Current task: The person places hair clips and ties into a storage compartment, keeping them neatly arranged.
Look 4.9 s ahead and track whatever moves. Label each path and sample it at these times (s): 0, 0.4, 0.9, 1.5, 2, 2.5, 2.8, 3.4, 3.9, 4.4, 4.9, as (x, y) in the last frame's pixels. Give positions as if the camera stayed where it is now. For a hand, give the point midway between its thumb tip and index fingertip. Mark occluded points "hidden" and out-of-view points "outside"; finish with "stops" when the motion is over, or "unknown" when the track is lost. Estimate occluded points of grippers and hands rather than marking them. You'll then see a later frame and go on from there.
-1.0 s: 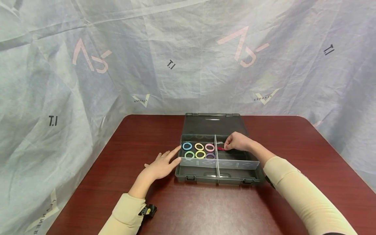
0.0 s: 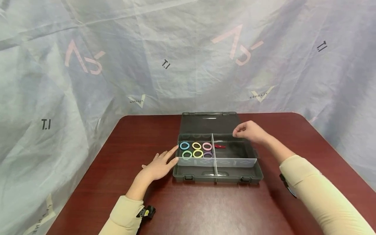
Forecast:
green hair clip: hidden (289, 174) (288, 174) (287, 174) (283, 166) (268, 149) (254, 144) (231, 145) (223, 149) stops
right hand: (236, 136) (265, 148) (289, 173) (290, 174) (286, 167) (270, 150) (256, 144) (233, 145) (225, 148) stops

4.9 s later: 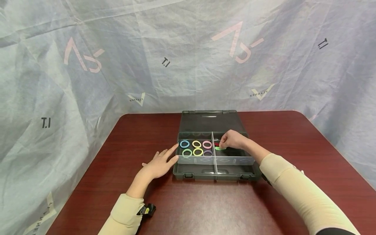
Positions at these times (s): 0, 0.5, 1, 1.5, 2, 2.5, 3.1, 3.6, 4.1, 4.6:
white hair clip: (303, 176) (303, 176) (303, 176) (303, 176) (301, 176) (298, 170) (272, 147) (253, 140) (233, 142) (221, 149)
right hand: (223, 148) (229, 135) (272, 149) (303, 173) (304, 176) (301, 171) (275, 148) (256, 140) (236, 142) (225, 148)

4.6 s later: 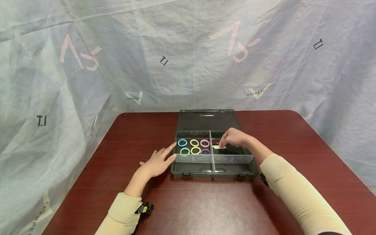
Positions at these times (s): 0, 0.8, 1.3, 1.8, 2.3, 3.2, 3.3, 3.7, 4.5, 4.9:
pink hair clip: (292, 180) (292, 180) (292, 180) (292, 180) (292, 180) (293, 181) (292, 181) (291, 180) (277, 160) (258, 147)
right hand: (222, 147) (222, 152) (222, 149) (235, 137) (266, 150) (292, 180) (292, 180) (293, 181) (281, 161) (262, 148)

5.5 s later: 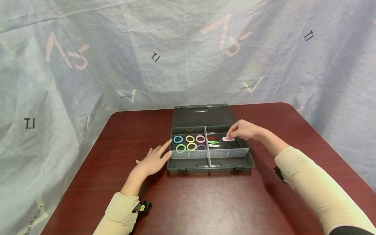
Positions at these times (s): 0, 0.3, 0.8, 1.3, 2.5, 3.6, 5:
pink hair clip: (229, 139) (220, 142) (215, 148) stops
blue hair clip: (282, 177) (282, 177) (282, 177) (282, 177) (282, 177) (281, 176) (271, 166)
right hand: (230, 139) (221, 141) (217, 147) (216, 148) (251, 134) (284, 175) (275, 167)

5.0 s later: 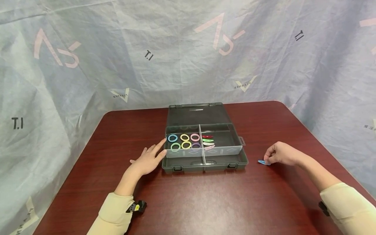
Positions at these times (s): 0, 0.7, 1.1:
blue hair clip: (264, 163) (258, 141) (241, 133)
right hand: (268, 163) (263, 141) (245, 132)

